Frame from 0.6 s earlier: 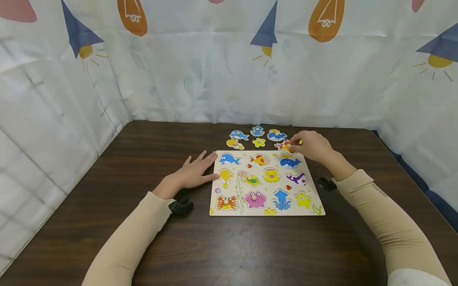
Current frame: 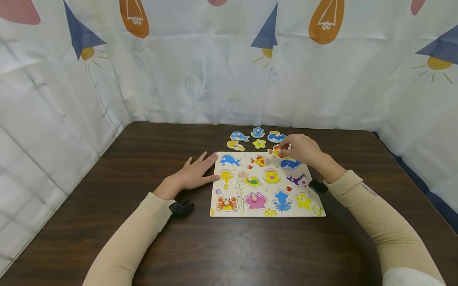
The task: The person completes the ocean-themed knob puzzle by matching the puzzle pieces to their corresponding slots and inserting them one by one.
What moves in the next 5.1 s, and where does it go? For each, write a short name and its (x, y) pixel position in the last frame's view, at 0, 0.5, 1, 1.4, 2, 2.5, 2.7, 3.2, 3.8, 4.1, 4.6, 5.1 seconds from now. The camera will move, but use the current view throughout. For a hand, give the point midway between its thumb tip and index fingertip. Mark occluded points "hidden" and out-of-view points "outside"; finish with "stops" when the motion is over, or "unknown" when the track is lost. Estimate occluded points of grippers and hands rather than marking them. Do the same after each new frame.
red and yellow fish puzzle piece: (277, 151) (267, 156) (260, 161) stops
right hand: (274, 153) (264, 157) (255, 161) (254, 161) (254, 162) (253, 162) (253, 162) (254, 162) (270, 145) (285, 135) (294, 134) (295, 138)

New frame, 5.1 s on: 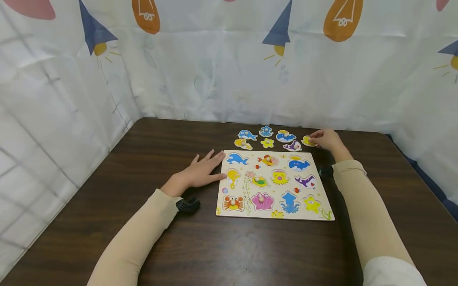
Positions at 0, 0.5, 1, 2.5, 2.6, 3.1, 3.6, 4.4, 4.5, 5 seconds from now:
yellow octopus puzzle piece: (309, 141) (309, 141) (310, 140) (300, 150) (298, 152) (291, 159) (285, 169) (280, 177) stops
right hand: (305, 139) (306, 139) (307, 139) (295, 149) (294, 151) (287, 159) (279, 169) (273, 179) stops

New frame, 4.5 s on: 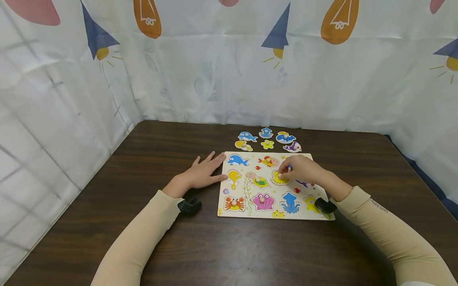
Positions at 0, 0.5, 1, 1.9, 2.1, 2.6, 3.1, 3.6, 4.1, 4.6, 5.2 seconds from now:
right hand: (274, 179) (274, 180) (274, 179) (289, 150) (293, 146) (292, 147) (290, 148) (290, 149) (293, 147) (291, 150) (291, 155)

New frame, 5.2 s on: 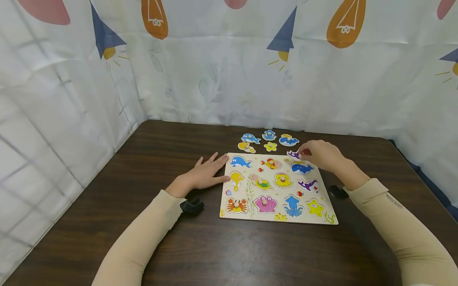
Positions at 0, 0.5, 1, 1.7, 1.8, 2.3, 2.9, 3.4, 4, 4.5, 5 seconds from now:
purple shark puzzle piece: (296, 155) (299, 164) (303, 176) (308, 186) stops
right hand: (295, 158) (296, 167) (300, 180) (307, 191) (307, 191) (307, 192) (305, 191) (306, 191) (309, 179) (305, 155) (297, 138)

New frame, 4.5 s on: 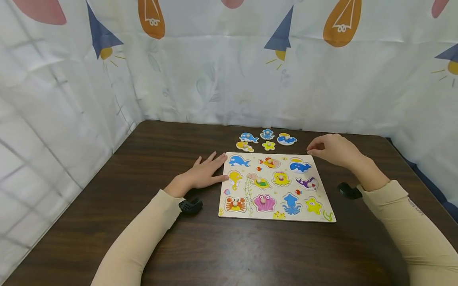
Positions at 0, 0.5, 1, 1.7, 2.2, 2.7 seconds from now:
right hand: (303, 154) (295, 137) (288, 135) (283, 135) stops

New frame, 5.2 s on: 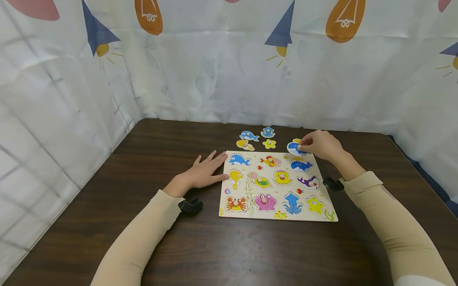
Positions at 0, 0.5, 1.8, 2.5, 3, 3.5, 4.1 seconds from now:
blue spouting whale puzzle piece: (297, 148) (300, 157) (300, 166) stops
right hand: (295, 148) (298, 157) (296, 165) (295, 165) (296, 165) (296, 165) (293, 147)

